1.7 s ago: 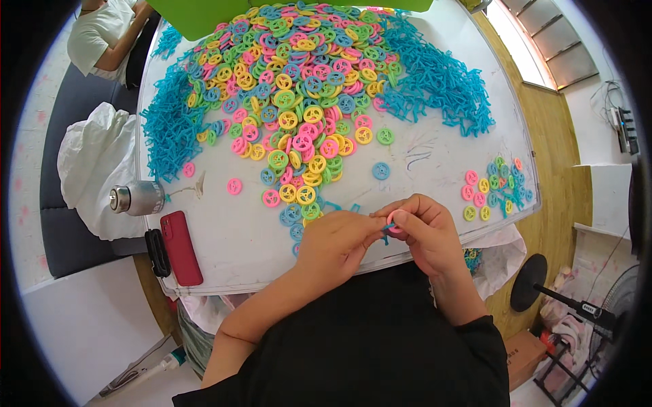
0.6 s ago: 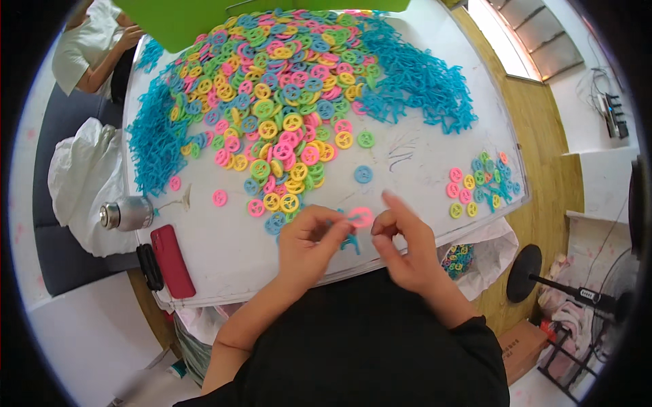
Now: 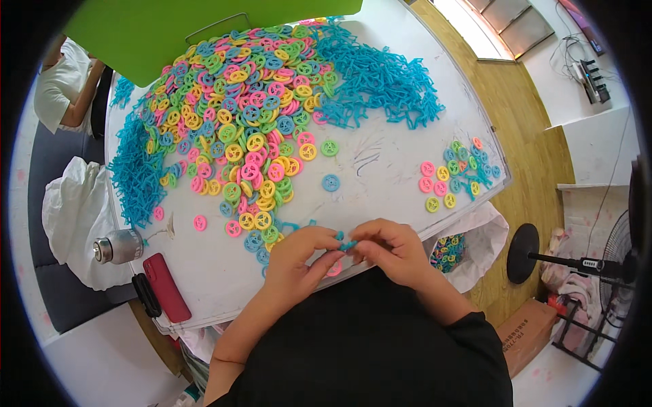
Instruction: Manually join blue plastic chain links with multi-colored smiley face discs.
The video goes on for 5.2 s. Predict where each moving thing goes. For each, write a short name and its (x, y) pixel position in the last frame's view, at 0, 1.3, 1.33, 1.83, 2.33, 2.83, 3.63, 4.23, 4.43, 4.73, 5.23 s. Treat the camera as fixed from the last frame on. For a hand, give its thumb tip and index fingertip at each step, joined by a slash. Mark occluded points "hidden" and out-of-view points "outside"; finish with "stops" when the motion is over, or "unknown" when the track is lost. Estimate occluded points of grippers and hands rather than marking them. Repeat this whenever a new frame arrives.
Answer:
blue plastic link: (345, 243) (327, 228) (327, 228) (325, 238) (334, 243) (330, 244) hidden hidden hidden hidden hidden
pink plastic disc: (426, 185) (336, 230) (337, 230) (343, 241) (347, 234) (344, 239) hidden hidden hidden hidden hidden
blue plastic link: (292, 226) (292, 226) (292, 226) (292, 226) (292, 226) (292, 226) (292, 226) (304, 236) (306, 228) (309, 248) (310, 247)
left hand: (338, 254)/(338, 236) (329, 243)/(326, 228) (328, 242)/(325, 227) (332, 246)/(323, 224) (337, 254)/(330, 228) (337, 252)/(325, 233) (297, 240)/(291, 219) (309, 257)/(301, 237) (313, 256)/(305, 237) (312, 253)/(302, 236) (311, 251)/(307, 242)
right hand: (364, 245)/(360, 234) (343, 222)/(339, 224) (344, 221)/(340, 223) (347, 226)/(340, 216) (358, 237)/(346, 216) (353, 245)/(341, 227) (465, 252)/(471, 250) (322, 240)/(312, 230) (326, 243)/(317, 233) (322, 250)/(319, 241) (348, 203)/(351, 180)

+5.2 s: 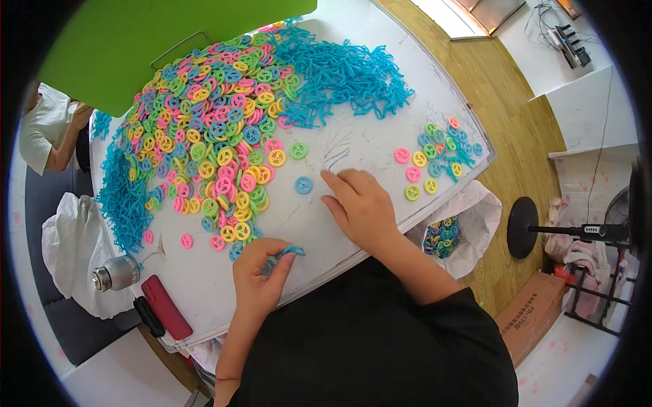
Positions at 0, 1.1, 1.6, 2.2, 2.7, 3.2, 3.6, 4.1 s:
blue plastic link: (287, 252) (300, 259) (303, 259) (301, 260) (296, 265) (296, 256) (293, 257) (283, 266)
small yellow plastic disc: (456, 169) (457, 168) (439, 197) stops
blue plastic disc: (304, 185) (304, 185) (304, 185) (304, 185) (297, 189) (296, 242) (294, 239) (301, 249)
right hand: (324, 203)/(323, 180) (457, 172)/(464, 166) (445, 196)/(448, 192) (434, 211)/(435, 202) (306, 198)/(301, 176) (303, 246)/(294, 236) (302, 231)/(301, 232) (312, 238)/(305, 230)

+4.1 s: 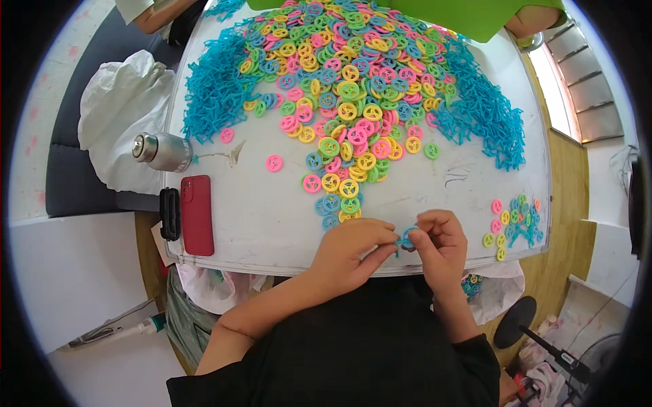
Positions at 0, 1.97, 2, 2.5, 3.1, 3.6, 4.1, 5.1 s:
blue plastic link: (397, 244) (382, 227) (384, 227) (381, 205) (386, 214) (383, 224) (385, 225) hidden
blue plastic disc: (411, 237) (374, 251) (376, 251) (372, 233) (380, 238) (376, 250) (380, 250) hidden
blue plastic disc: hidden hidden hidden (410, 195) (406, 205) (399, 220) (404, 223) hidden
left hand: (393, 249)/(395, 238) (382, 237)/(382, 219) (382, 236)/(383, 220) (380, 217)/(383, 203) (387, 223)/(386, 203) (389, 237)/(386, 214) (391, 237)/(383, 215) (387, 242)/(392, 226)
right hand: (414, 231)/(412, 222) (414, 149)/(414, 143) (413, 131)/(414, 123) (408, 189)/(407, 182) (409, 201)/(407, 198) (407, 230)/(401, 205) (404, 231)/(400, 210) (451, 124)/(455, 114)

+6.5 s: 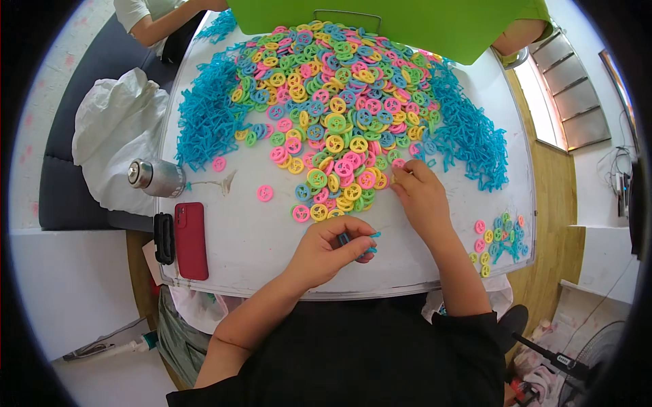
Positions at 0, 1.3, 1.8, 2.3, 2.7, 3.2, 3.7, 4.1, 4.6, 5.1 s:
yellow plastic disc: hidden (389, 237) (384, 239) (380, 246) (378, 253) (382, 251) (377, 267) (385, 270) (379, 256) (375, 263)
yellow plastic disc: (379, 180) (379, 180) (379, 180) (379, 180) (379, 181) (395, 177) (380, 247) (386, 240) (386, 234) (384, 243)
left hand: (367, 243)/(370, 235) (373, 248)/(366, 234) (369, 242)/(362, 236) (356, 233)/(350, 223) (353, 232)/(356, 222) (355, 233)/(357, 220) (368, 245)/(368, 237) (367, 242)/(370, 234) (369, 248)/(369, 241) (371, 253)/(368, 247)
right hand: (396, 187)/(397, 170) (390, 238)/(385, 219) (384, 254)/(380, 229) (383, 253)/(383, 237) (384, 190)/(385, 173) (398, 186)/(398, 172) (387, 248)/(382, 238) (390, 239)/(383, 237) (388, 235)/(383, 228) (383, 253)/(382, 226)

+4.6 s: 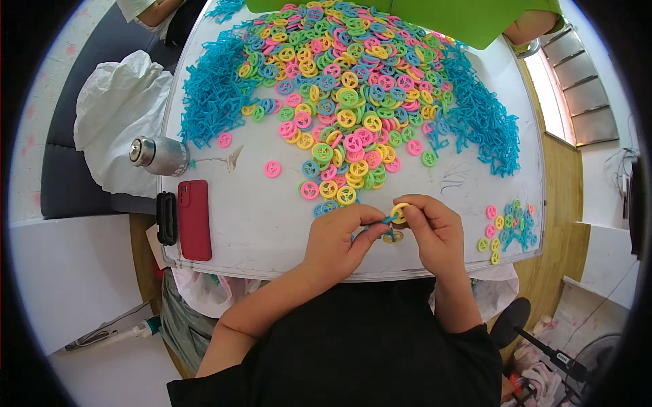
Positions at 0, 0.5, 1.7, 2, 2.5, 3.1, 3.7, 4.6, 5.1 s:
blue plastic link: hidden hidden hidden hidden (387, 238) (372, 236) (369, 231) (384, 239) (389, 245)
pink plastic disc: (415, 148) (415, 148) (415, 148) (415, 148) (415, 148) (427, 147) (438, 146) (406, 230) (398, 233)
left hand: (382, 228)/(382, 220) (384, 233)/(381, 226) (378, 242)/(383, 237) (374, 236)/(379, 230) (386, 248)/(385, 228) (372, 229)/(381, 220) (371, 225)/(377, 217) (380, 232)/(386, 228) (380, 249)/(381, 243)
right hand: (402, 214)/(396, 207) (396, 233)/(396, 204) (441, 148)/(448, 137) (445, 144)/(448, 138) (399, 231)/(400, 224) (430, 139)/(430, 129) (439, 154)/(436, 147) (411, 231)/(409, 224) (399, 229)/(396, 226)

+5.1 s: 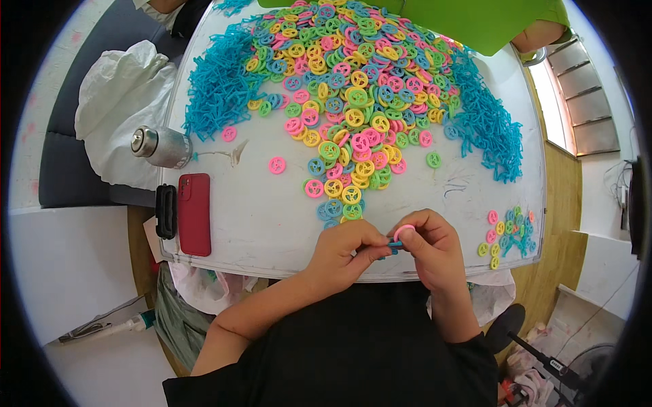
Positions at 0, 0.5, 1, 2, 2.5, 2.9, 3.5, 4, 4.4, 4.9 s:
blue plastic link: (393, 246) (385, 247) (386, 246) (355, 282) (361, 266) (384, 243) (368, 257) (357, 239) (386, 230) (393, 227)
pink plastic disc: (404, 234) (402, 233) (402, 235) (381, 259) (370, 270) (397, 249) (374, 273) (365, 254) (399, 248) (394, 235)
pink plastic disc: (293, 126) (293, 126) (293, 126) (293, 126) (293, 126) (293, 126) (315, 123) (337, 121) (402, 216) (404, 214)
left hand: (384, 250)/(385, 243) (387, 238)/(382, 234) (384, 238)/(382, 236) (342, 280)/(341, 266) (352, 263)/(355, 248) (375, 242)/(380, 219) (365, 251)/(368, 241) (351, 233)/(352, 221) (376, 227)/(381, 211) (384, 235)/(386, 220)
right hand: (404, 230)/(401, 227) (395, 247)/(396, 215) (395, 245)/(396, 221) (368, 297)/(368, 287) (370, 282)/(373, 273) (389, 260)/(399, 247) (298, 132)/(299, 128) (350, 129)/(348, 122) (401, 218)/(399, 212) (403, 212)/(397, 210)

